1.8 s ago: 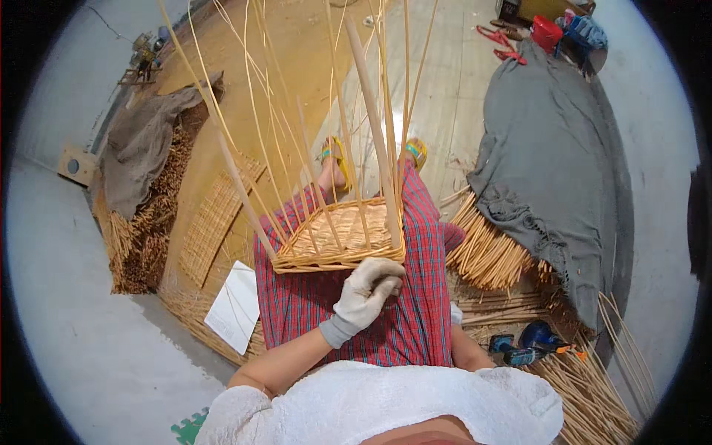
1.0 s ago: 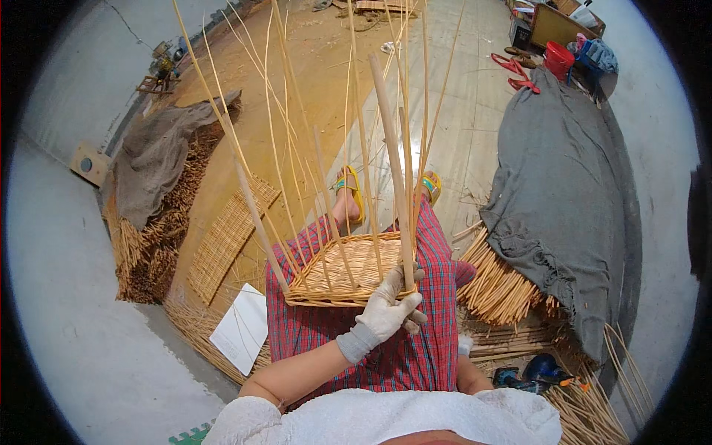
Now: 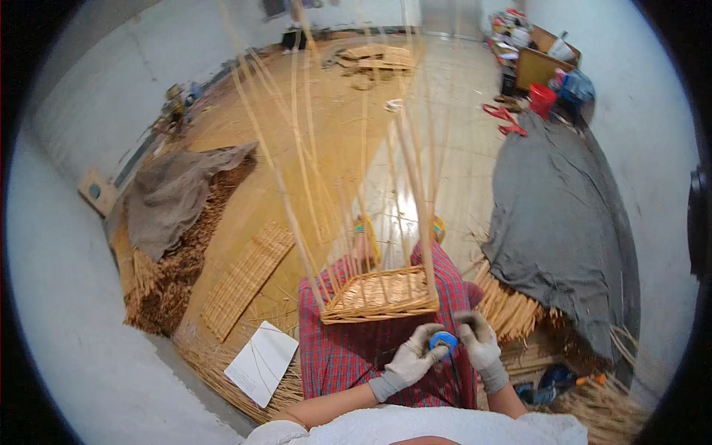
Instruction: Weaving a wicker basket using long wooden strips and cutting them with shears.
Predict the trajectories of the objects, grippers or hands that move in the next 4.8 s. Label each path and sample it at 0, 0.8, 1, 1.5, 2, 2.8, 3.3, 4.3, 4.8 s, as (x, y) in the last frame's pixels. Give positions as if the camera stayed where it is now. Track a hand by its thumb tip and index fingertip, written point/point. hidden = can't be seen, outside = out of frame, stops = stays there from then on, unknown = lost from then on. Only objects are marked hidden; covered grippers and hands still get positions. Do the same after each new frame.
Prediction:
blue and white tape measure: (442, 343) (450, 353) (453, 356) (511, 347) (463, 291) (445, 273) (451, 326) (431, 340) (430, 341)
left hand: (446, 349)/(444, 328) (439, 352)/(445, 349) (448, 358)/(444, 350) (409, 309)/(411, 305) (410, 264)/(426, 259) (398, 262)/(422, 262) (399, 280)/(405, 264) (407, 262)/(428, 266) (414, 285)/(420, 281)
right hand: (458, 328)/(457, 318) (453, 359)/(457, 333) (445, 366)/(452, 349) (503, 344)/(505, 345) (459, 267)/(455, 275) (439, 246)/(436, 250) (439, 301)/(440, 304) (435, 322)/(435, 322) (437, 320)/(437, 321)

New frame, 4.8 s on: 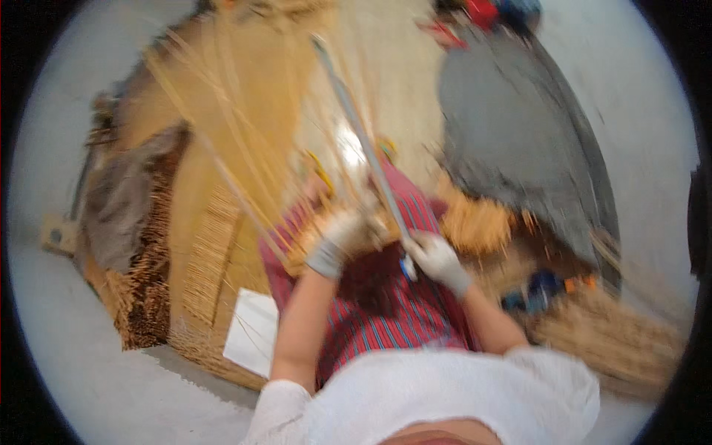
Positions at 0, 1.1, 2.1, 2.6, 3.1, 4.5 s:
wicker basket with upright stakes: (337, 236) (366, 271) (354, 231) stops
blue and white tape measure: (408, 267) (466, 221) (425, 238) (445, 254) (404, 302) (404, 302)
left hand: (378, 211)/(384, 206) (345, 341)/(347, 324) (305, 271)/(301, 262) (300, 270)/(287, 258) (370, 260)/(355, 230) (366, 250)/(358, 223)
right hand: (410, 243)/(412, 245) (472, 194)/(459, 197) (437, 220)/(424, 220) (451, 230)/(439, 228) (383, 222)/(371, 212) (390, 164)/(384, 173)

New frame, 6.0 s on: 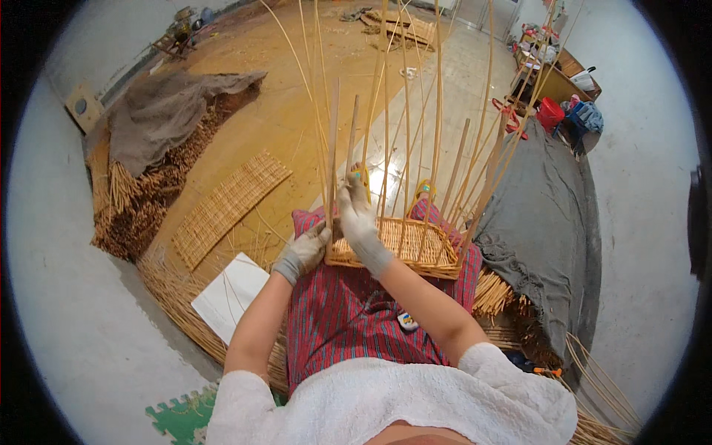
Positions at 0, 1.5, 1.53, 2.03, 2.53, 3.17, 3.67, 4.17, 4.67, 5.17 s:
left hand: (324, 228)/(335, 222) (328, 258)/(332, 243) (330, 257)/(334, 242) (319, 259)/(323, 245) (318, 255)/(324, 240) (314, 251)/(319, 235) (318, 258)/(321, 244) (323, 260)/(321, 246) (319, 257)/(319, 242) (318, 258)/(316, 236)
right hand: (338, 194)/(344, 182) (357, 249)/(368, 225) (367, 253)/(382, 227) (444, 185)/(429, 190) (428, 205)/(413, 216) (447, 208)/(458, 196) (450, 197)/(440, 205) (440, 207)/(427, 217) (440, 214)/(425, 227) (423, 225)/(444, 207)

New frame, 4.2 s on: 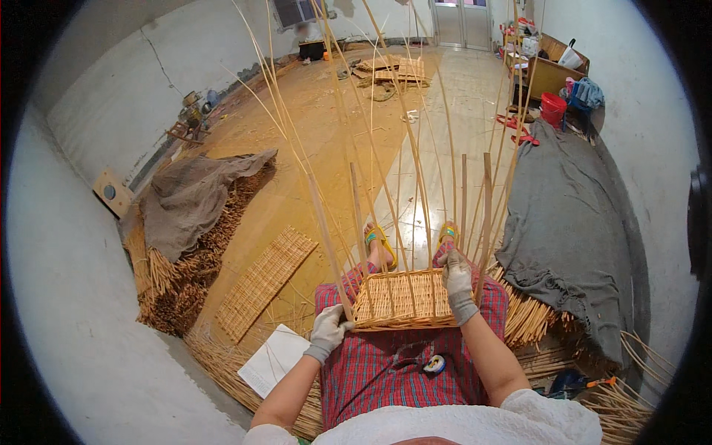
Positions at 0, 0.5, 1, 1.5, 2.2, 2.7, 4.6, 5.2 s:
wicker basket with upright stakes: (409, 298) (403, 299) (414, 298) (412, 296) (407, 295) (404, 298) (425, 302) (425, 302)
left hand: (352, 323)/(348, 311) (348, 321)/(346, 307) (348, 322)/(343, 302) (347, 321)/(346, 303) (370, 326)/(369, 305) (383, 328)/(389, 312) (453, 359)/(449, 365) (504, 368)/(503, 359)
right hand: (454, 252)/(443, 264) (457, 257)/(445, 274) (431, 277)/(449, 254) (431, 244)/(423, 258) (407, 252)/(421, 239) (423, 223)/(414, 238) (487, 344)/(483, 338) (482, 353)/(481, 355)

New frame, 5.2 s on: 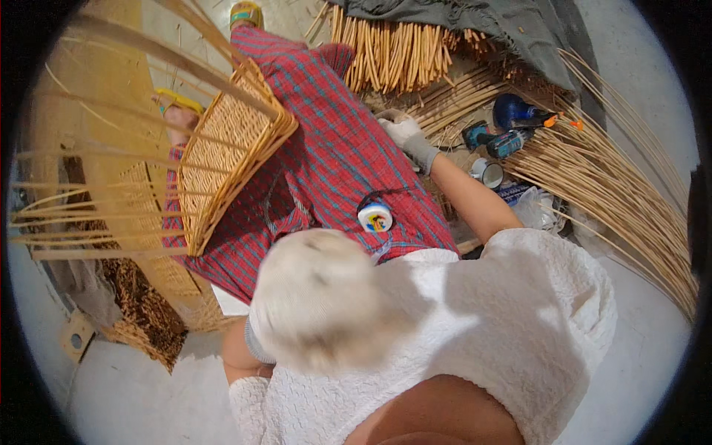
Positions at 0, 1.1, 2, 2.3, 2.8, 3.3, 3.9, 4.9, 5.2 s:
wicker basket with upright stakes: (230, 154) (241, 140) (229, 148) (229, 148) (229, 148) (229, 148) (229, 148) (204, 200) (204, 201)
long wicker strip: hidden hidden (208, 163) (129, 427) (256, 10) (325, 76) (323, 56) (160, 4) (115, 159)
long wicker strip: hidden hidden (207, 174) (131, 434) (236, 34) (293, 186) (231, 182) stops
left hand: (370, 313)/(359, 294) (258, 170)/(241, 148) (148, 344)/(137, 330) (173, 422)/(167, 422) (241, 225)/(237, 218) (243, 248)/(237, 249) (260, 142)/(254, 125) (209, 171)/(213, 165) (204, 176)/(216, 168)
right hand: (379, 119)/(381, 118) (413, 74)/(419, 83) (304, 240)/(302, 229) (331, 219)/(328, 207) (313, 250)/(292, 229) (344, 40)/(342, 33) (361, 14)/(355, 14) (171, 78)/(171, 72) (96, 168)/(76, 174)

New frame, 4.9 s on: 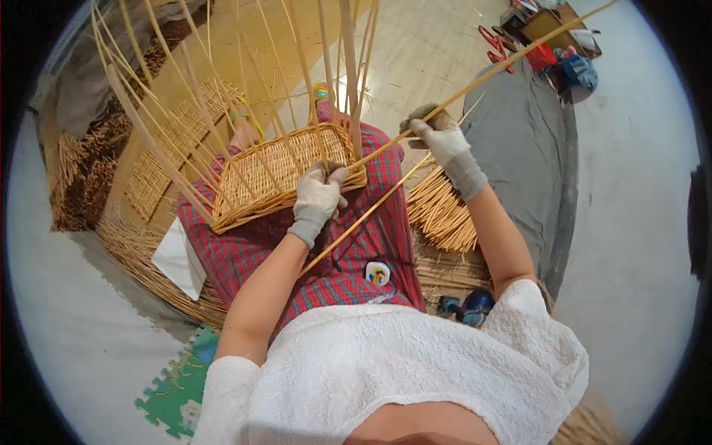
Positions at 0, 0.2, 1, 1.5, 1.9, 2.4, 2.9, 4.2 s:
long wicker strip: (462, 92) (339, 83) (456, 99) (338, 184) (201, 216) (321, 42) (397, 55) hidden
long wicker strip: (392, 190) (392, 190) (392, 190) (392, 190) (392, 190) (392, 190) (392, 190) (463, 179)
left hand: (345, 168)/(344, 168) (341, 166)/(341, 171) (353, 188)/(351, 145) (362, 181)/(351, 149) (275, 168)/(287, 166) (334, 58)/(331, 63) (371, 89)/(363, 88) (280, 206)/(278, 185)
right hand: (415, 115)/(413, 110) (341, 68)/(336, 47) (448, 108)/(427, 116) (313, 191)/(311, 184) (339, 169)/(348, 152) (341, 158)/(355, 151) (346, 155)/(354, 138) (420, 171)/(426, 170)

